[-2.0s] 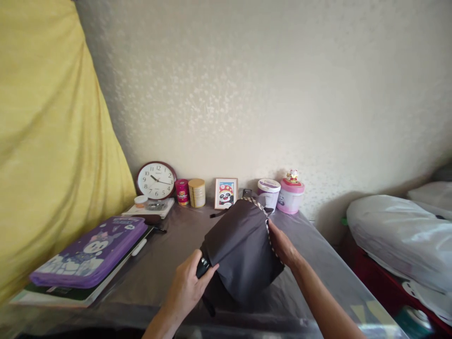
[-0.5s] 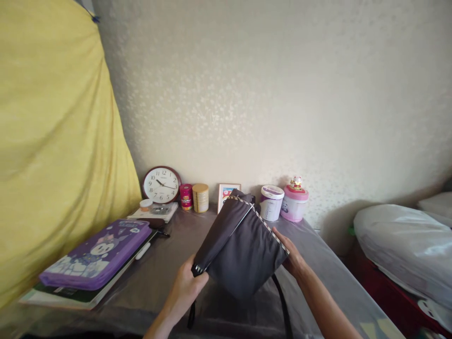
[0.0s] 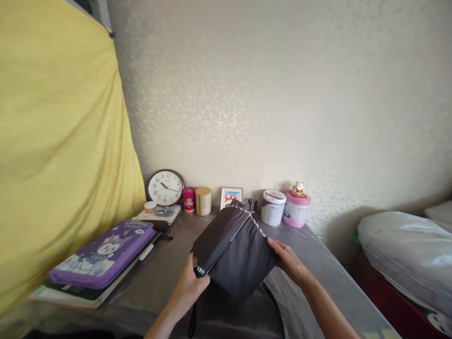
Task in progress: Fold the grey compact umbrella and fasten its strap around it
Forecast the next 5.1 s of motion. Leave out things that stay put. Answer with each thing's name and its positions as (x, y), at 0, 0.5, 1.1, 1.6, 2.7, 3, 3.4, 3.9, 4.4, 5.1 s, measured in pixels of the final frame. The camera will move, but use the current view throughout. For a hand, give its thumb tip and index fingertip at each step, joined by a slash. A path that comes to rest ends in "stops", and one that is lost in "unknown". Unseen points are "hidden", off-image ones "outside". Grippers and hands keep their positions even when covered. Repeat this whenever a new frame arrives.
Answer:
grey compact umbrella: (231, 248) (238, 266) (236, 274) (235, 280) (244, 274) (242, 273) (241, 277) (234, 257) (226, 250) (229, 256)
left hand: (206, 273)/(206, 255) (209, 288)/(214, 272) (204, 297)/(209, 281) (205, 302)/(219, 265) (218, 301)/(216, 261) (215, 298)/(216, 271) (212, 297)/(213, 278) (203, 280)/(212, 255) (198, 273)/(203, 250) (211, 279)/(213, 257)
right hand: (269, 239)/(263, 248) (262, 255)/(261, 253) (265, 269)/(263, 270) (271, 280)/(264, 278) (258, 226)/(257, 230) (251, 226)/(248, 228) (241, 233)/(239, 230) (282, 227)/(280, 233) (257, 251)/(259, 251) (266, 225)/(263, 222)

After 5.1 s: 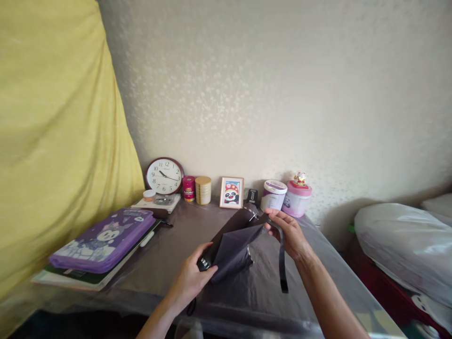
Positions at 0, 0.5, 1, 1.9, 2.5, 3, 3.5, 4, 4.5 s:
grey compact umbrella: (232, 244) (243, 257) (237, 250) (227, 235) (229, 238) (235, 242) (236, 251) (238, 255) (227, 233)
left hand: (213, 265)/(215, 244) (224, 266)/(227, 253) (208, 252)/(203, 248) (193, 242)/(198, 234) (202, 246)/(209, 241) (221, 264)/(224, 256) (216, 261)/(211, 252) (213, 256)/(217, 246) (198, 241)/(201, 233)
right hand: (270, 214)/(266, 211) (243, 202)/(239, 198) (271, 203)/(271, 200) (265, 243)/(264, 239) (264, 209)/(261, 206) (245, 199)/(241, 199) (241, 208)/(237, 210) (245, 202)/(240, 201) (257, 234)/(259, 236)

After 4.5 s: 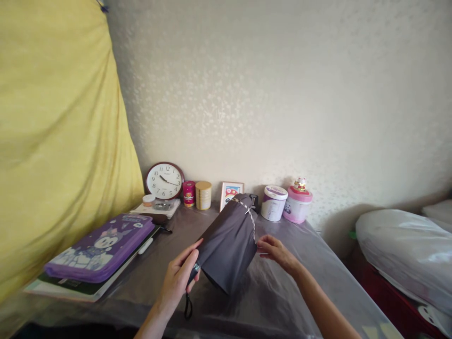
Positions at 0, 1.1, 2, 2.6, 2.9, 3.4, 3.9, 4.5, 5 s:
grey compact umbrella: (228, 241) (226, 242) (236, 257) (230, 250) (229, 244) (225, 242) (229, 249) (233, 251) (226, 252)
left hand: (198, 249)/(202, 241) (203, 251)/(205, 245) (214, 265)/(206, 247) (206, 254)/(208, 246) (200, 251)/(204, 242) (195, 248)/(199, 240) (207, 254)/(210, 249) (218, 265)/(218, 276) (206, 254)/(197, 238)
right hand: (259, 241)/(260, 244) (267, 220)/(265, 217) (242, 215)/(238, 216) (267, 216)/(268, 218) (255, 253)/(257, 250) (266, 252)/(261, 243) (265, 223)/(261, 220) (243, 213)/(239, 214) (255, 248)/(230, 235)

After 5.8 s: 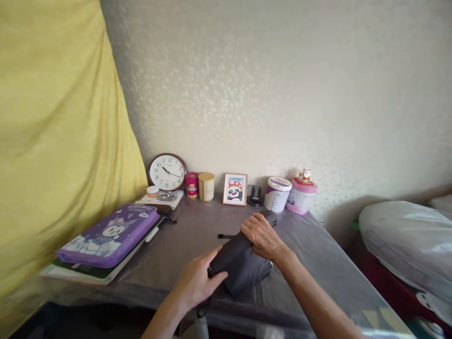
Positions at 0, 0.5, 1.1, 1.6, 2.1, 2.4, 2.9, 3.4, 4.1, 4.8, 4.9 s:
grey compact umbrella: (240, 256) (231, 230) (231, 230) (231, 233) (241, 243) (240, 243) (234, 242) (240, 251) (233, 235) stops
left hand: (224, 271)/(225, 247) (215, 253)/(214, 242) (217, 252)/(213, 243) (215, 247)/(213, 242) unknown
right hand: (254, 236)/(246, 236) (271, 215)/(267, 204) (260, 234)/(264, 234) (269, 223)/(266, 220) (257, 209)/(254, 208) (255, 211)/(251, 210) (256, 245)/(238, 232) (259, 235)/(244, 228) (257, 239)/(260, 236) (269, 237)/(264, 231) (268, 231)/(264, 226)

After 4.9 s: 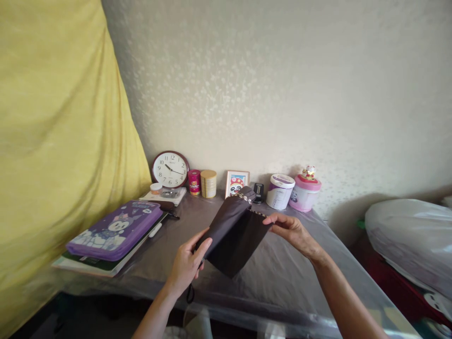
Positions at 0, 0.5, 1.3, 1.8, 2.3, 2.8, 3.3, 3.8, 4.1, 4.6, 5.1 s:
grey compact umbrella: (232, 231) (239, 244) (234, 238) (239, 246) (233, 228) (230, 228) (229, 229) (235, 236) (236, 240) (240, 247) (241, 247)
left hand: (211, 239)/(210, 229) (215, 246)/(227, 260) (216, 245)/(219, 240) (229, 263)/(229, 240) (218, 249)/(215, 231) (214, 245)/(210, 228) (214, 243)/(210, 229) (224, 256)/(225, 239) (225, 252)/(225, 259) (222, 251)/(225, 259) (225, 258)/(225, 234)
right hand: (269, 227)/(265, 223) (257, 210)/(254, 209) (259, 239)/(238, 225) (260, 234)/(250, 231) (267, 227)/(267, 224) (258, 228)/(262, 227) (264, 220)/(261, 216) (256, 207)/(254, 201) (251, 212)/(247, 202) (256, 229)/(240, 220) (259, 230)/(253, 233)

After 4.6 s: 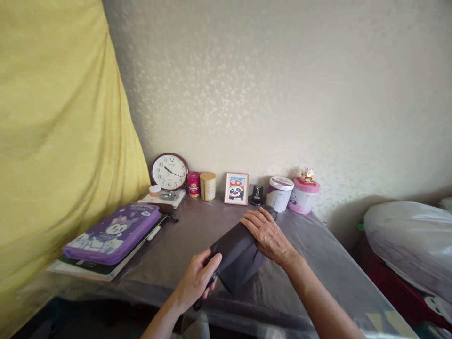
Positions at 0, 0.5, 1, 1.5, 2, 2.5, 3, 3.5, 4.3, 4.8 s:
grey compact umbrella: (239, 250) (240, 249) (239, 252) (236, 236) (234, 233) (236, 240) (241, 251) (246, 248) (234, 240) (235, 237)
left hand: (221, 253)/(224, 262) (224, 260)/(224, 236) (224, 273)/(228, 242) (222, 262)/(219, 237) (218, 256)/(214, 234) (219, 251)/(218, 240) (226, 256)/(227, 256) (219, 250)/(217, 268) (214, 245)/(214, 260) unknown
right hand: (255, 231)/(239, 222) (258, 232)/(252, 235) (251, 230)/(247, 234) (271, 224)/(272, 227) (266, 236)/(265, 234) (262, 217)/(258, 215) (255, 213)/(252, 212) unknown

